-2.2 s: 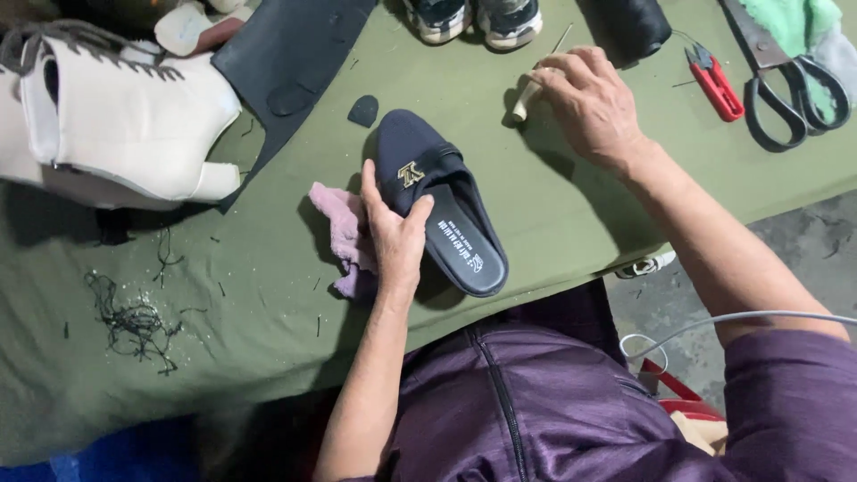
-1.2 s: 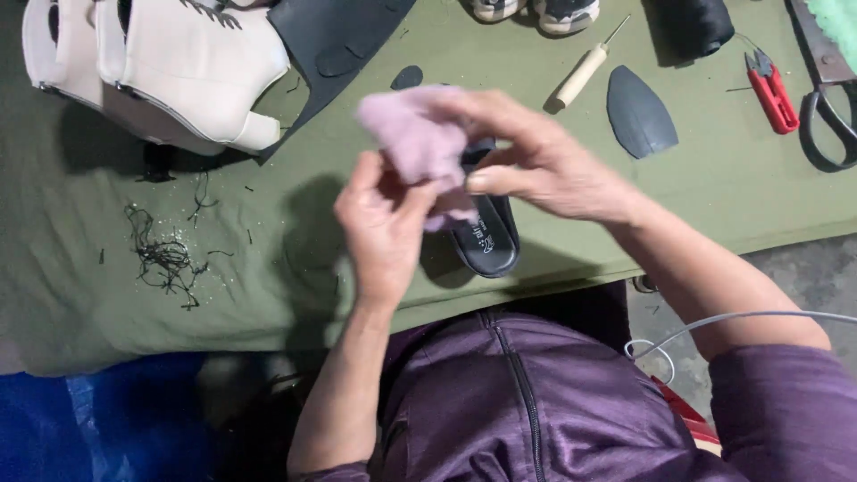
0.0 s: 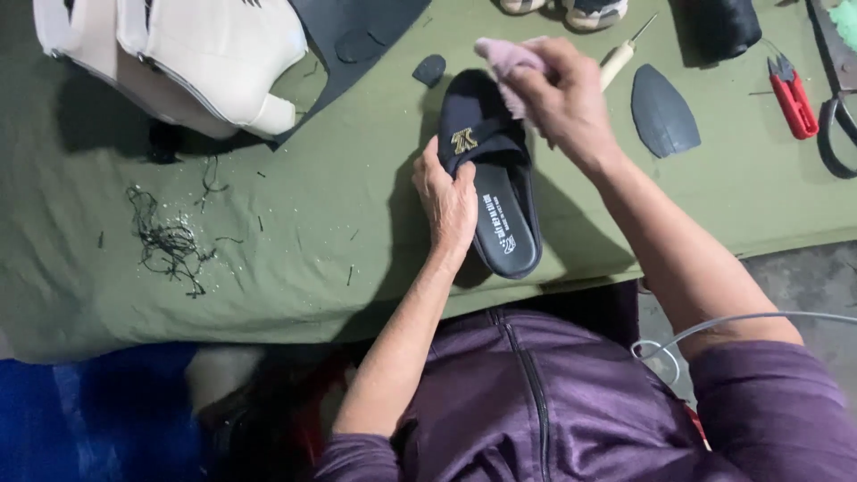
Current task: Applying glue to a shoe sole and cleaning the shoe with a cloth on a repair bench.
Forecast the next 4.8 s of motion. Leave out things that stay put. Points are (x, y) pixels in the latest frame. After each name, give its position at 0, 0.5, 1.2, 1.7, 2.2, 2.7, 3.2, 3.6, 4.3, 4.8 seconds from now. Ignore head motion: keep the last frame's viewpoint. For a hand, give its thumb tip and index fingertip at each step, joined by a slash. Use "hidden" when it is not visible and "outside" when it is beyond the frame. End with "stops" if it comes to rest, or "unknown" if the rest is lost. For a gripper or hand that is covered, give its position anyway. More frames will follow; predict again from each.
navy wedge mule shoe with gold buckle: (487, 171) (495, 136) (500, 134) (479, 122) (464, 101) (430, 99) (402, 113) (493, 165) (555, 158) (536, 135)
pink cleaning cloth: (512, 70) (508, 178) hidden hidden (509, 134) (522, 142) (478, 108) (428, 70) (572, 37) (451, 95)
left hand: (464, 164)/(434, 137) (495, 145)/(435, 113) (457, 114)/(437, 115) (428, 104)/(411, 103) (408, 75)/(404, 72) (338, 92)/(342, 69) (321, 83)/(354, 69) (448, 112)/(449, 90) (513, 91)/(515, 89) (442, 107)/(434, 87)
right hand: (511, 69)/(508, 57) (517, 201)/(504, 183) (482, 188)/(476, 156) (466, 177)/(456, 155) (473, 198)/(462, 167) (536, 185)/(535, 173) (470, 175)/(458, 183) (458, 127)/(443, 68) (591, 39)/(594, 23) (460, 148)/(475, 62)

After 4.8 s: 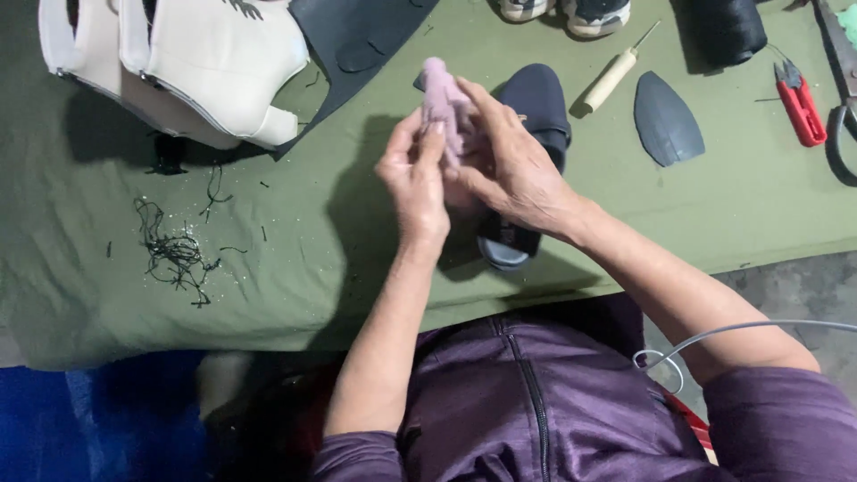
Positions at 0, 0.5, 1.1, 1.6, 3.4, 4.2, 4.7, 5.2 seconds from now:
pink cleaning cloth: (445, 114) (406, 136) (403, 237) (315, 200) (355, 189) stops
left hand: (436, 125)/(428, 105) (393, 148)/(401, 140) (399, 256)/(402, 257) (311, 218)/(318, 218) outside (477, 352)/(480, 351) unknown
right hand: (454, 167)/(466, 83) (486, 175)/(477, 155) (486, 176)/(475, 160) (485, 175)/(472, 157) (489, 171)/(481, 155) (483, 164)/(476, 148) (489, 163)/(483, 148) (500, 156)/(491, 142)

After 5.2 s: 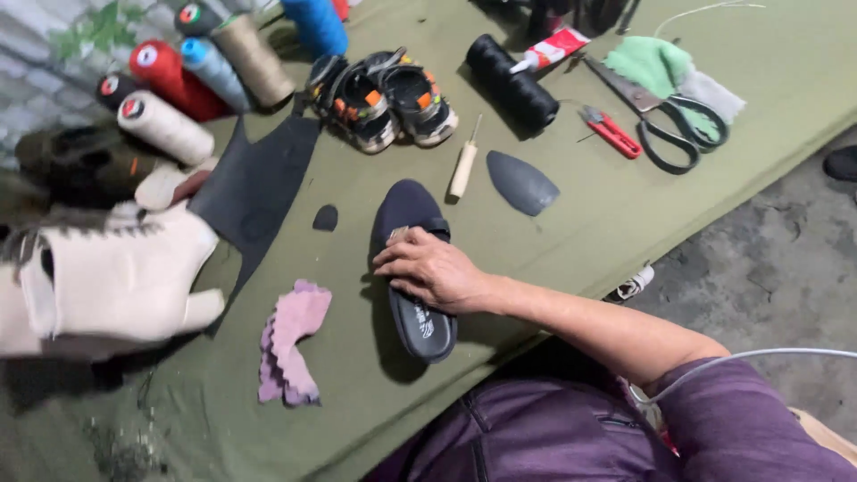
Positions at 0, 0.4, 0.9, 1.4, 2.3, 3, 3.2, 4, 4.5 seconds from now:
navy wedge mule shoe with gold buckle: (416, 268) (412, 270) (416, 272) (388, 254) (259, 409) (338, 294) (340, 287) (360, 264) (347, 278)
pink cleaning cloth: (291, 339) (291, 339) (291, 339) (291, 339) hidden (354, 353) (438, 259) (432, 276) (429, 283)
right hand: (387, 281)/(378, 270) (329, 220)/(312, 211) (331, 220)/(328, 200) (391, 207)/(383, 186) (288, 375)/(281, 355) (392, 349)/(379, 347) (470, 269)/(458, 257) (380, 288)/(356, 251) (440, 307)/(417, 274)

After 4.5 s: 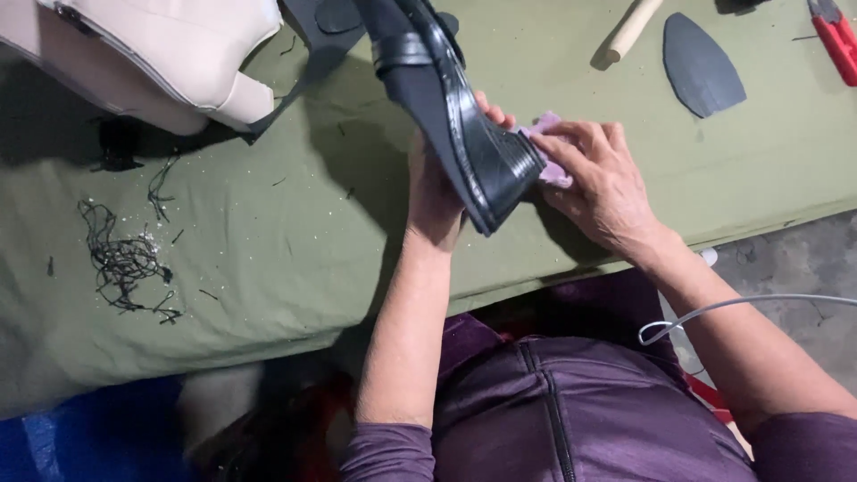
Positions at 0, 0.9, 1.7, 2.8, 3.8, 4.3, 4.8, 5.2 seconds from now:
navy wedge mule shoe with gold buckle: (449, 107) (444, 87) (515, 70) (518, 61) (470, 46) (485, 54) (507, 89) (502, 91)
pink cleaning cloth: (546, 150) (505, 138) (564, 193) (536, 80) (489, 24) (512, 70) outside outside
left hand: (449, 98)/(489, 105) (455, 86)/(450, 85) (490, 90)/(461, 50) (506, 110)/(508, 65) (453, 82)/(481, 70) (469, 89)/(491, 82) (506, 103)/(506, 74) (509, 100)/(504, 62)
right hand: (547, 185)/(539, 131) (519, 190)/(506, 163) (545, 144)/(541, 126) (533, 113)/(517, 76) (499, 66)/(463, 55) (526, 118)/(503, 95) outside outside

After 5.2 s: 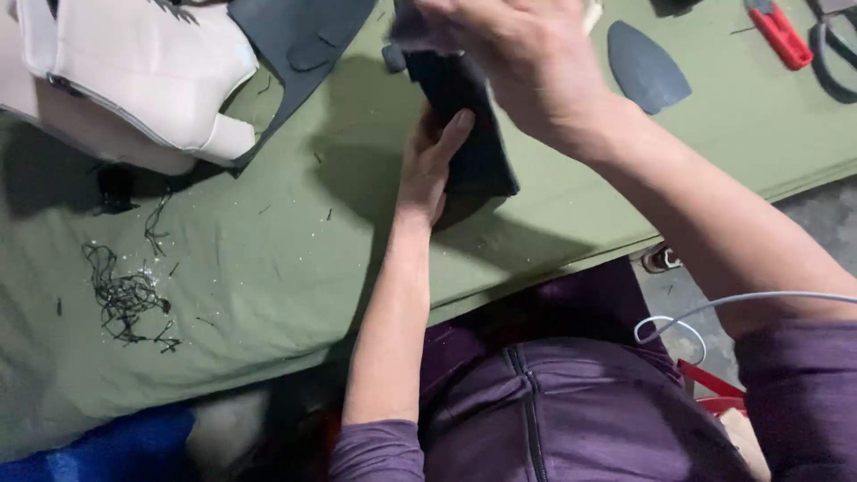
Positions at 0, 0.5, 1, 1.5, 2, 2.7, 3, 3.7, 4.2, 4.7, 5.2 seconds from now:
navy wedge mule shoe with gold buckle: (462, 107) (412, 65) (394, 75) (331, 86) (264, 127) (330, 182) (327, 193) (346, 163) (475, 158) (450, 166) (424, 148)
pink cleaning cloth: (422, 27) (439, 53) (495, 130) (467, 135) (446, 138) (461, 148) (461, 148) (441, 142) (418, 42) outside (489, 99)
small black rubber heel piece: (394, 58) (394, 58) (394, 58) (394, 58) (394, 58) (394, 58) (395, 52) (366, 9) outside stops
left hand: (467, 115)/(463, 81) (430, 107)/(435, 94) (397, 99)/(408, 83) (307, 122)/(332, 88) (260, 185)/(284, 152) (307, 222)/(341, 189) (324, 228)/(354, 217) (381, 144)/(392, 169) (465, 167)/(435, 146) (445, 178)/(407, 150) (411, 134)/(374, 144)
right hand: (442, 9)/(427, 19) (460, 115)/(431, 105) (517, 163)/(492, 155) (396, 212)/(383, 200) (412, 181)/(411, 164) (406, 70)/(414, 61) (395, 68)/(400, 36) (460, 187)/(440, 158) (440, 78)/(400, 35) outside (520, 120)/(506, 87)

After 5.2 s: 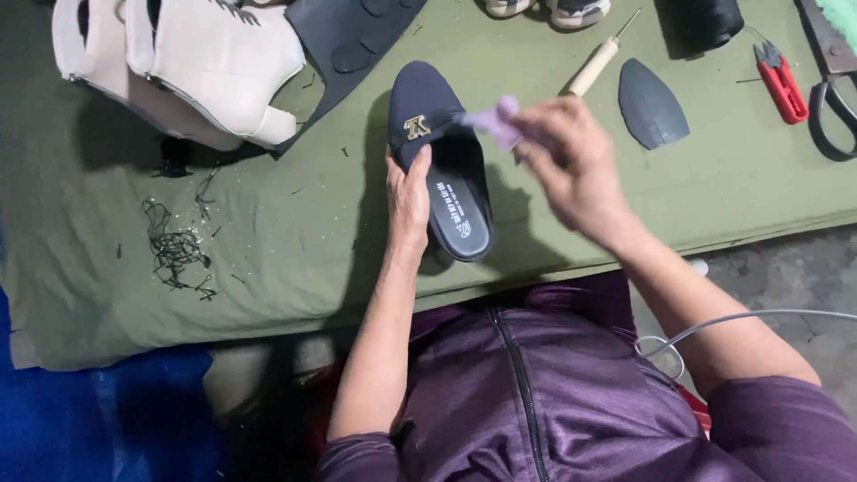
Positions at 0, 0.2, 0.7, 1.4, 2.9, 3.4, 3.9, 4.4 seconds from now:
navy wedge mule shoe with gold buckle: (439, 158) (437, 151) (431, 157) (410, 147) (426, 126) (451, 123) (454, 102) (467, 126)
pink cleaning cloth: (498, 125) (453, 172) (438, 183) (468, 201) (506, 177) (511, 168) (389, 121) (451, 85)
left hand: (429, 145)/(399, 145) (425, 141)/(398, 141) (413, 157)/(399, 152) (414, 141)/(428, 143) (444, 121)/(435, 119) (433, 128)/(421, 157) (406, 158)/(392, 128) (444, 119)/(427, 84)
right hand: (520, 148)/(511, 121) (454, 205)/(437, 195) (446, 185)/(459, 189) (490, 218)/(486, 215) (509, 203)/(492, 188) (516, 101)/(505, 103) (376, 156)/(361, 106) (445, 206)/(460, 141)

